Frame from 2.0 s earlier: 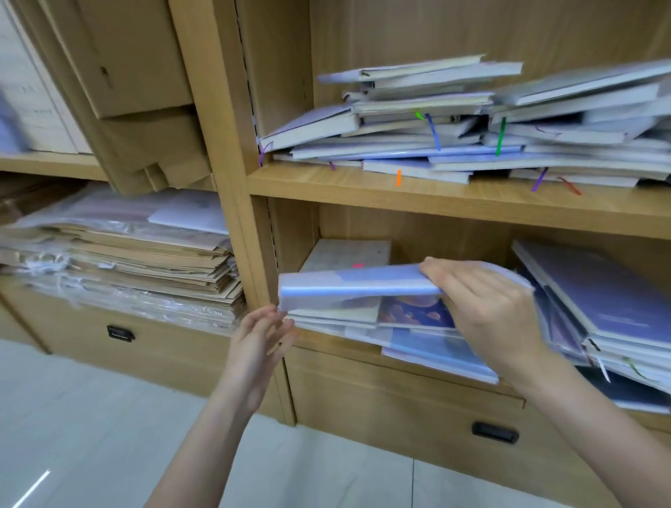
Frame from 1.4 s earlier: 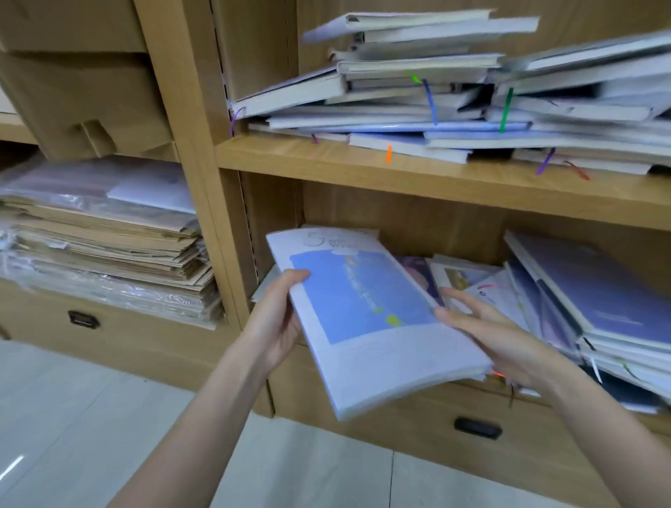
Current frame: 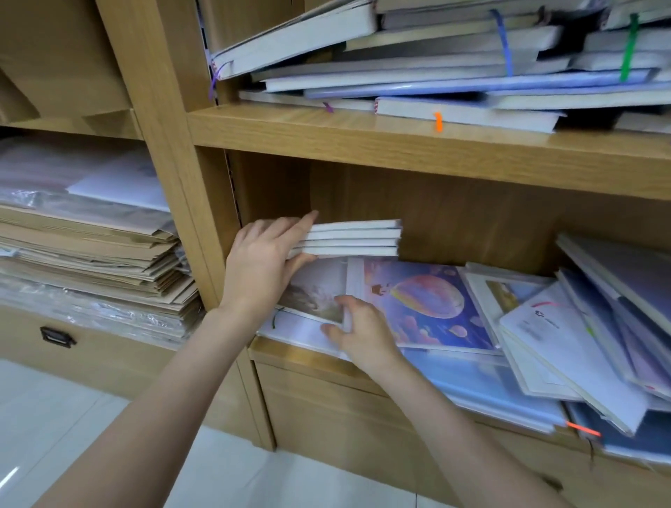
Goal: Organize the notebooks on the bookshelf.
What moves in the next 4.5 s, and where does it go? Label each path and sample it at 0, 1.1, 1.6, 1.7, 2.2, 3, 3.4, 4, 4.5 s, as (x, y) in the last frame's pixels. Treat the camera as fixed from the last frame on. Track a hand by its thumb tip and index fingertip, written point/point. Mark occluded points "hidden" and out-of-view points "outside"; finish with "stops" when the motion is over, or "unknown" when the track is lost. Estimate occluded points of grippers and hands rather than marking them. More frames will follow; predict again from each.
white notebook with blue square picture: (341, 224) (340, 230) (330, 275) stops
stack of white notebooks: (341, 243) (343, 248) (309, 339) stops
landscape notebook with green ribbon: (312, 290) (319, 284) (313, 349) (314, 348) (288, 377) outside outside outside outside
hot-air balloon notebook: (419, 304) (419, 304) (419, 304) (419, 304) (419, 304) (419, 304) (419, 304) (419, 304) (434, 318)
left hand: (309, 252)/(309, 212) (310, 246)/(320, 209) (293, 352)/(293, 351) (300, 353)/(291, 349) (232, 401)/(212, 387) (535, 373)/(478, 334) (582, 75)/(626, 10) (389, 436)/(378, 394) (404, 370)/(399, 342)
right hand: (325, 318)/(334, 295) (367, 345)/(358, 329) (338, 344)/(337, 331) (358, 350)/(334, 306) (394, 347)/(330, 309) unknown

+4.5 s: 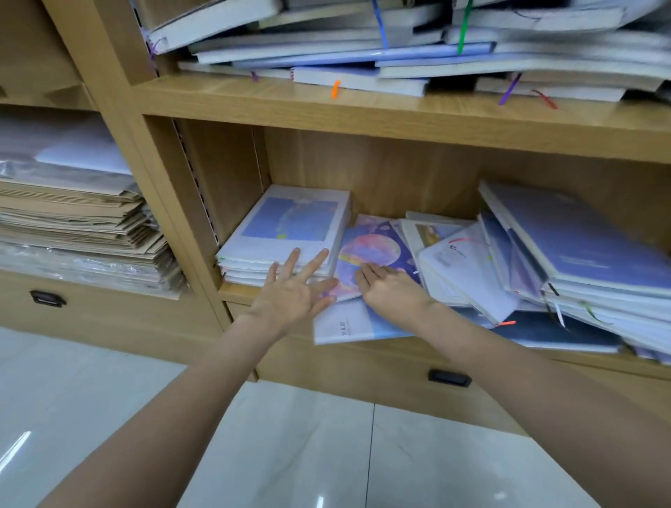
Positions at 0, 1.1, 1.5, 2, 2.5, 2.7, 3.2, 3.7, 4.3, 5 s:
hot-air balloon notebook: (372, 257) (386, 293) (402, 271) (318, 256) (291, 234) stops
large blue and white lettered notebook: (367, 323) (415, 352) (403, 337) stops
stack of purple notebooks: (577, 246) (577, 246) (577, 246) (577, 246) (577, 246) (577, 246) (577, 246) (554, 241) (538, 234) (546, 241)
left hand: (338, 293)/(339, 275) (330, 346)/(328, 319) (329, 338)/(330, 331) (168, 269)/(209, 229) (231, 278)/(241, 273) (305, 289)/(307, 280) (480, 285)/(487, 264) (614, 353)/(641, 311) (538, 305)/(597, 282) (550, 317)/(592, 292)
right hand: (404, 314)/(386, 292) (397, 344)/(378, 332) (484, 299)/(465, 281) (407, 288)/(360, 273) (354, 295)/(338, 256) (444, 290)/(433, 257) (623, 289)/(645, 275) outside outside outside

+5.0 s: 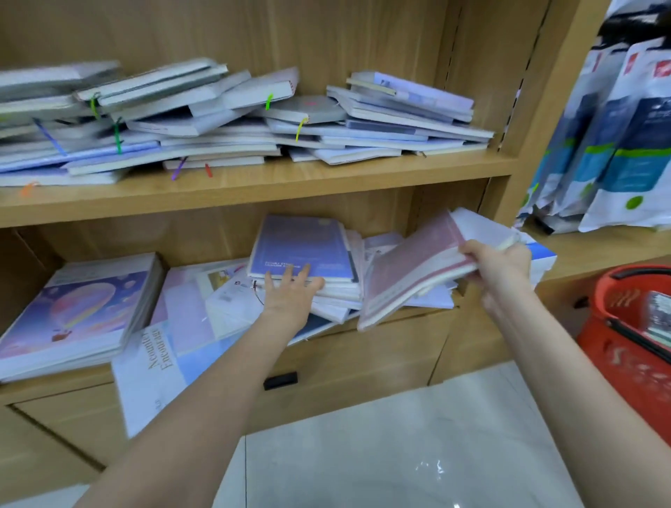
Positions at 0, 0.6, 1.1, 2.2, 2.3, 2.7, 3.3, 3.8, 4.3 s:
stack of purple notebooks: (304, 251) hidden hidden hidden hidden (327, 299) stops
dark red notebook with white label: (414, 267) (280, 312) (253, 280) (301, 240) stops
pale blue notebook with small photo: (484, 230) (355, 260) (385, 262) (267, 267) (280, 287) (251, 139) (163, 63) stops
left hand: (292, 307)/(317, 281) (231, 322)/(232, 308) (197, 273)/(208, 263) (265, 266)/(263, 265) (242, 286)/(251, 270) (183, 157)/(190, 127) (232, 245)/(248, 225) (315, 315)/(339, 269) (289, 306)/(325, 272)
right hand: (459, 245)/(485, 247) (359, 289)/(358, 277) (422, 245)/(418, 246) (275, 307)/(276, 288) (301, 281)/(300, 277) (294, 193)/(285, 174) (369, 188)/(357, 186) (407, 313)/(403, 280) (426, 260)/(410, 261)

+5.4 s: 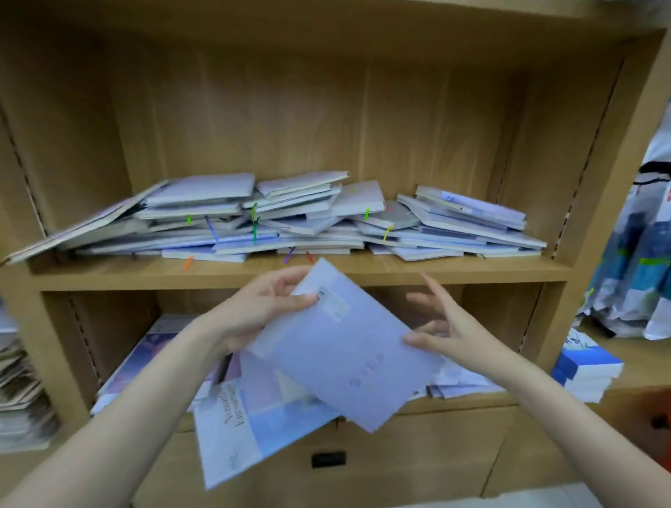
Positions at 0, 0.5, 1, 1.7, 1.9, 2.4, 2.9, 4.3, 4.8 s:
stack of purple notebooks: (383, 377) (383, 377) (383, 377) (379, 326) (378, 326) (385, 344) (390, 355) (385, 365) (391, 366)
dark red notebook with white label: (394, 326) (394, 326) (394, 326) (430, 331) (429, 331) (417, 335) (414, 330) (382, 328) (382, 327)
plain lavender notebook: (346, 344) (326, 168) (294, 185) stops
pair of mountain-cover notebooks: hidden (483, 353) (483, 353) (483, 353) (483, 353) (483, 353) (483, 353) (464, 360) (469, 374)
left hand: (318, 299)/(336, 278) (250, 235)/(249, 203) (281, 266)/(287, 232) (382, 376)/(391, 341) (384, 378)/(389, 338) (386, 373)/(383, 332) (386, 359)/(383, 321) (392, 367)/(375, 338) (392, 365)/(377, 338)
right hand: (399, 335)/(407, 279) (369, 153)/(367, 162) (392, 215)/(392, 211) (461, 353)/(464, 360) (462, 356)/(466, 357) (443, 354)/(457, 353) (441, 352)/(447, 347) (472, 379)/(459, 369) (480, 397)/(476, 383)

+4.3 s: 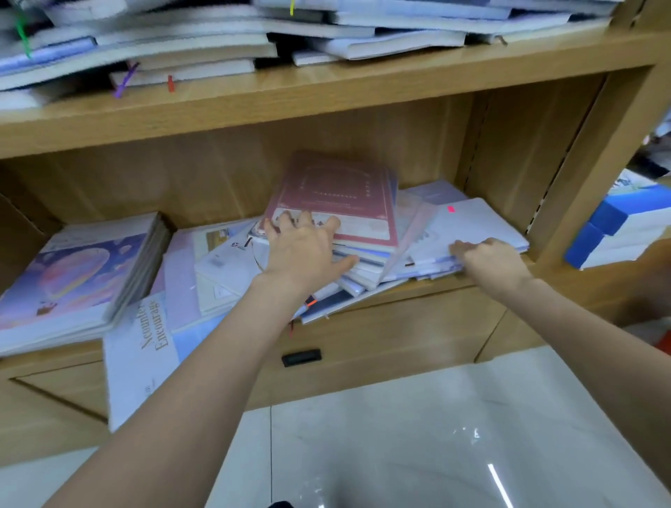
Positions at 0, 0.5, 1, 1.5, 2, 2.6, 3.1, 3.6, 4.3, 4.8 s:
stack of purple notebooks: (351, 251) (359, 251) (362, 250) hidden hidden (397, 224) (397, 224) (447, 230) (450, 241) (450, 241)
dark red notebook with white label: (335, 199) (336, 199) (335, 194) hidden hidden (402, 167) (402, 167) (442, 193) (443, 201) (443, 201)
pair of mountain-cover notebooks: (461, 230) (467, 248) (502, 220) (397, 224) (220, 45) outside outside hidden hidden hidden
left hand: (354, 253)/(331, 217) (353, 250)/(332, 216) (348, 249)/(334, 216) (339, 211)/(334, 207) (76, 105)/(86, 66) outside (281, 236)/(298, 190) (311, 272)/(333, 239) (337, 230)/(296, 210) (302, 208)/(293, 207)
right hand: (470, 253)/(454, 242) (480, 274)/(475, 257) (524, 203)/(497, 202) (460, 104)/(424, 17) (245, 82)/(259, 28) outside (443, 130)/(429, 113) (370, 238)/(399, 206) (355, 272)/(369, 231) (410, 271)/(367, 227)

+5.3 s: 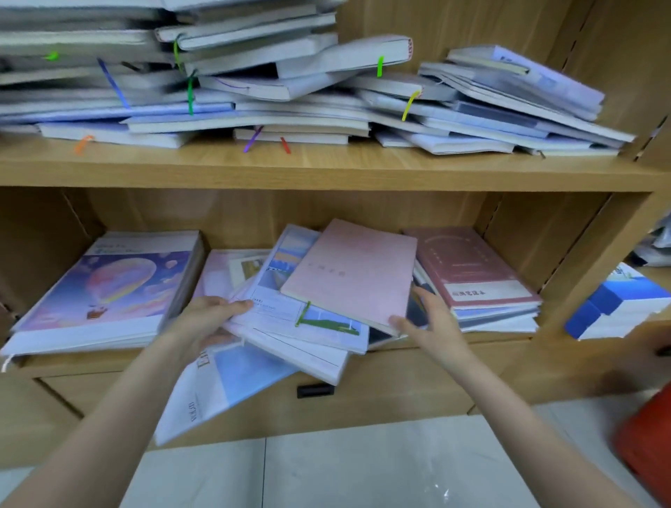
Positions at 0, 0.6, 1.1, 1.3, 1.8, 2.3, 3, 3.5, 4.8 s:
stack of purple notebooks: (488, 312) (488, 312) (488, 312) (488, 312) (481, 261) (473, 283) (481, 318) stops
dark red notebook with white label: (467, 266) (467, 266) (467, 266) (467, 266) (483, 252) (493, 261) (511, 279) (511, 279) hidden
bunch of notebooks with pink top cover: (335, 288) (343, 266) (313, 267) (312, 275) (312, 275) (312, 275) (314, 272) (471, 241) (466, 264)
small blue and white notebooks: (296, 289) (296, 289) (296, 289) (296, 289) (296, 289) (296, 289) (296, 289) (296, 289) (328, 295)
left hand: (252, 305)/(239, 311) (268, 281)/(260, 297) (350, 290)/(350, 263) (425, 320)/(429, 296) (431, 316)/(432, 301) (438, 323)/(441, 307) (283, 287)/(266, 304) (420, 272)/(422, 267) (272, 308)/(255, 321)
right hand: (385, 315)/(408, 285) (394, 272)/(395, 256) (440, 298)/(451, 283) (468, 336)/(468, 286) (475, 268)/(484, 244) (466, 288)/(462, 257) (355, 280)/(371, 280) (528, 241)/(532, 238) (362, 311)/(361, 311)

